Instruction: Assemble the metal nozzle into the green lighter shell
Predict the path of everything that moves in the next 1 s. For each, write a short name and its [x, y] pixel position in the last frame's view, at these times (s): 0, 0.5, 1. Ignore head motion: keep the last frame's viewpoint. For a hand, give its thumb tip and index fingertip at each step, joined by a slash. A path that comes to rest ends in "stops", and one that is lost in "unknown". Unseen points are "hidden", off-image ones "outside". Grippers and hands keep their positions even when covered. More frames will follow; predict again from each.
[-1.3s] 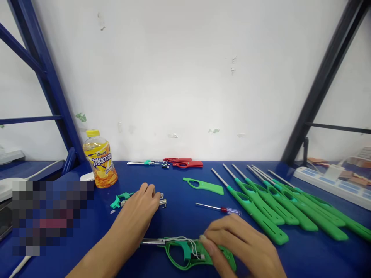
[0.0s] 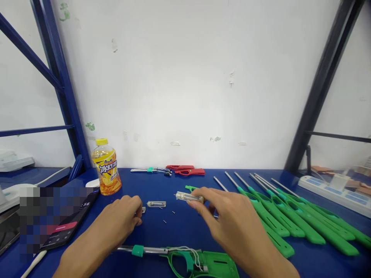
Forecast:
left hand: [140, 219]/[135, 215] [140, 221]/[135, 217] [144, 225]/[138, 220]
right hand: [192, 199]/[191, 201] [190, 202]/[187, 202] [191, 203]/[183, 198]

